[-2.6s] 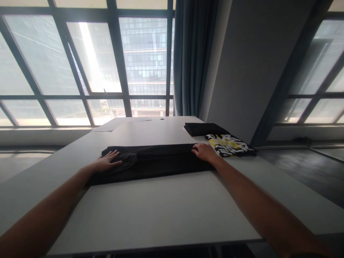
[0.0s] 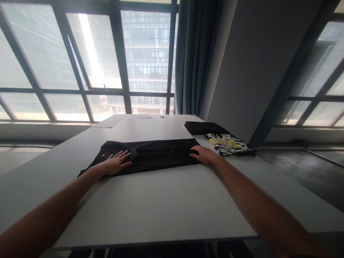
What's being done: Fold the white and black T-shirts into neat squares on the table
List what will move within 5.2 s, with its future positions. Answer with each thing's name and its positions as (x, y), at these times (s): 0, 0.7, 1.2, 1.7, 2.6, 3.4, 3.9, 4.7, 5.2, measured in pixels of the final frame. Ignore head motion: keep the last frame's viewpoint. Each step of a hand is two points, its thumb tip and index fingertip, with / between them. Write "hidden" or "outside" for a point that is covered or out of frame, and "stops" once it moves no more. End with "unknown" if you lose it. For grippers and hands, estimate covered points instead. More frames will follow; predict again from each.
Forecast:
plain black T-shirt: (150, 156) (151, 169) (155, 175) (144, 179) (151, 173) (157, 155) (154, 155) stops
left hand: (131, 163)/(130, 153) (125, 154)/(124, 149) (142, 167)/(143, 156) (133, 156)/(134, 149) (158, 150)/(154, 143) (157, 146)/(156, 142) (142, 169)/(145, 157) (130, 189)/(136, 185) (130, 173)/(138, 166)
right hand: (190, 155)/(189, 150) (185, 156)/(186, 155) (173, 162)/(167, 155) (169, 164)/(167, 157) (168, 164)/(166, 157) (174, 158)/(171, 154) (175, 165)/(171, 160) (182, 177)/(175, 180) (187, 169)/(176, 164)

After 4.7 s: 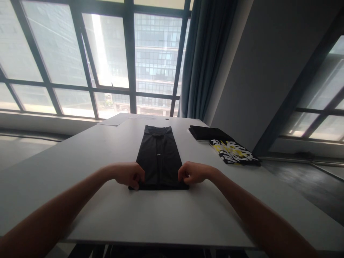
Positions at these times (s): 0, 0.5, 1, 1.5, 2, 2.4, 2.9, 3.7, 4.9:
left hand: (136, 189)/(141, 185) (136, 173)/(143, 167) (141, 169)/(145, 167) (142, 169)/(145, 167) (142, 169)/(145, 167) (139, 170)/(144, 169) (144, 158)/(144, 161) (148, 159)/(149, 146) (153, 166)/(154, 156)
right hand: (187, 181)/(180, 183) (191, 173)/(181, 168) (184, 174)/(180, 168) (184, 173)/(179, 167) (183, 173)/(179, 167) (183, 170)/(178, 170) (183, 157)/(182, 158) (182, 159)/(177, 154) (179, 164)/(176, 161)

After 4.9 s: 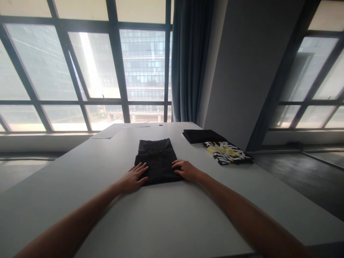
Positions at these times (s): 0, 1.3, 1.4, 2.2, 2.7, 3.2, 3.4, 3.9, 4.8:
plain black T-shirt: (157, 162) (157, 161) (157, 162) (161, 174) (161, 173) (159, 172) (158, 168) (158, 170) (155, 166)
left hand: (149, 178)/(149, 167) (145, 171)/(145, 164) (146, 175)/(145, 165) (145, 175)/(147, 164) (137, 181)/(146, 174) (137, 175)/(141, 177) (138, 167)/(137, 171) (142, 172)/(141, 169) (134, 168)/(136, 169)
right hand: (175, 172)/(171, 170) (170, 172)/(169, 165) (171, 171)/(171, 165) (176, 170)/(173, 163) (187, 175)/(175, 169) (182, 170)/(176, 171) (179, 160)/(177, 161) (177, 164)/(174, 161) (176, 168)/(174, 166)

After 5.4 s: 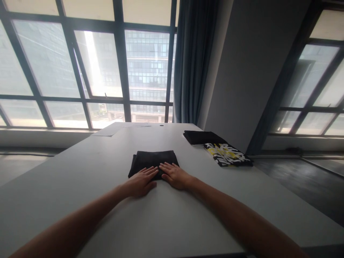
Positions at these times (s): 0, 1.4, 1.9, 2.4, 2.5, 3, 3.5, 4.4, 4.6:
plain black T-shirt: (154, 163) (155, 164) (156, 165) (194, 154) (198, 153) (219, 153) (224, 154) stops
left hand: (157, 183)/(161, 171) (152, 170)/(152, 161) (138, 160)/(140, 157) (139, 167)/(140, 164) (139, 167)/(140, 164) (140, 168)/(140, 164) (140, 168)/(139, 164) (154, 160)/(151, 155) (154, 161)/(151, 155)
right hand: (160, 175)/(157, 166) (161, 161)/(164, 154) (165, 157)/(170, 147) (200, 138)/(196, 131) (204, 135)/(201, 129) (222, 138)/(227, 135) (208, 156)/(203, 152) (166, 157)/(168, 153) (165, 157)/(167, 152)

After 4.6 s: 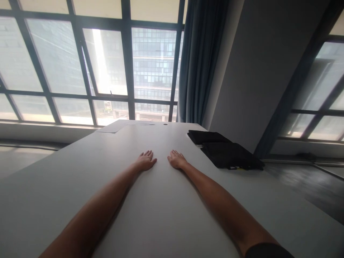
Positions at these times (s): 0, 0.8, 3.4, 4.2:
plain black T-shirt: (231, 156) (231, 156) (177, 160) (165, 166)
left hand: (157, 159)/(154, 153) (156, 163)/(153, 156) (153, 165)/(157, 159) (139, 153)/(144, 151)
right hand: (168, 156)/(170, 152) (169, 164)/(170, 158) (187, 159)/(187, 159) (190, 164)/(188, 161)

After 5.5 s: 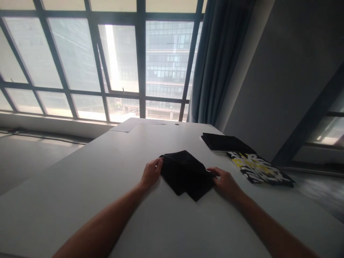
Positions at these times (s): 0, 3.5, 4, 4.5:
plain black T-shirt: (186, 173) (111, 168) stops
black T-shirt with yellow and white print: (258, 168) (260, 168) (246, 155) (201, 197)
left hand: (162, 161)/(165, 160) (141, 150)/(133, 148) (152, 160)/(149, 161) (177, 189)/(174, 166)
right hand: (211, 177)/(206, 171) (248, 172)/(249, 168) (259, 155)/(254, 150) (201, 174)/(197, 165)

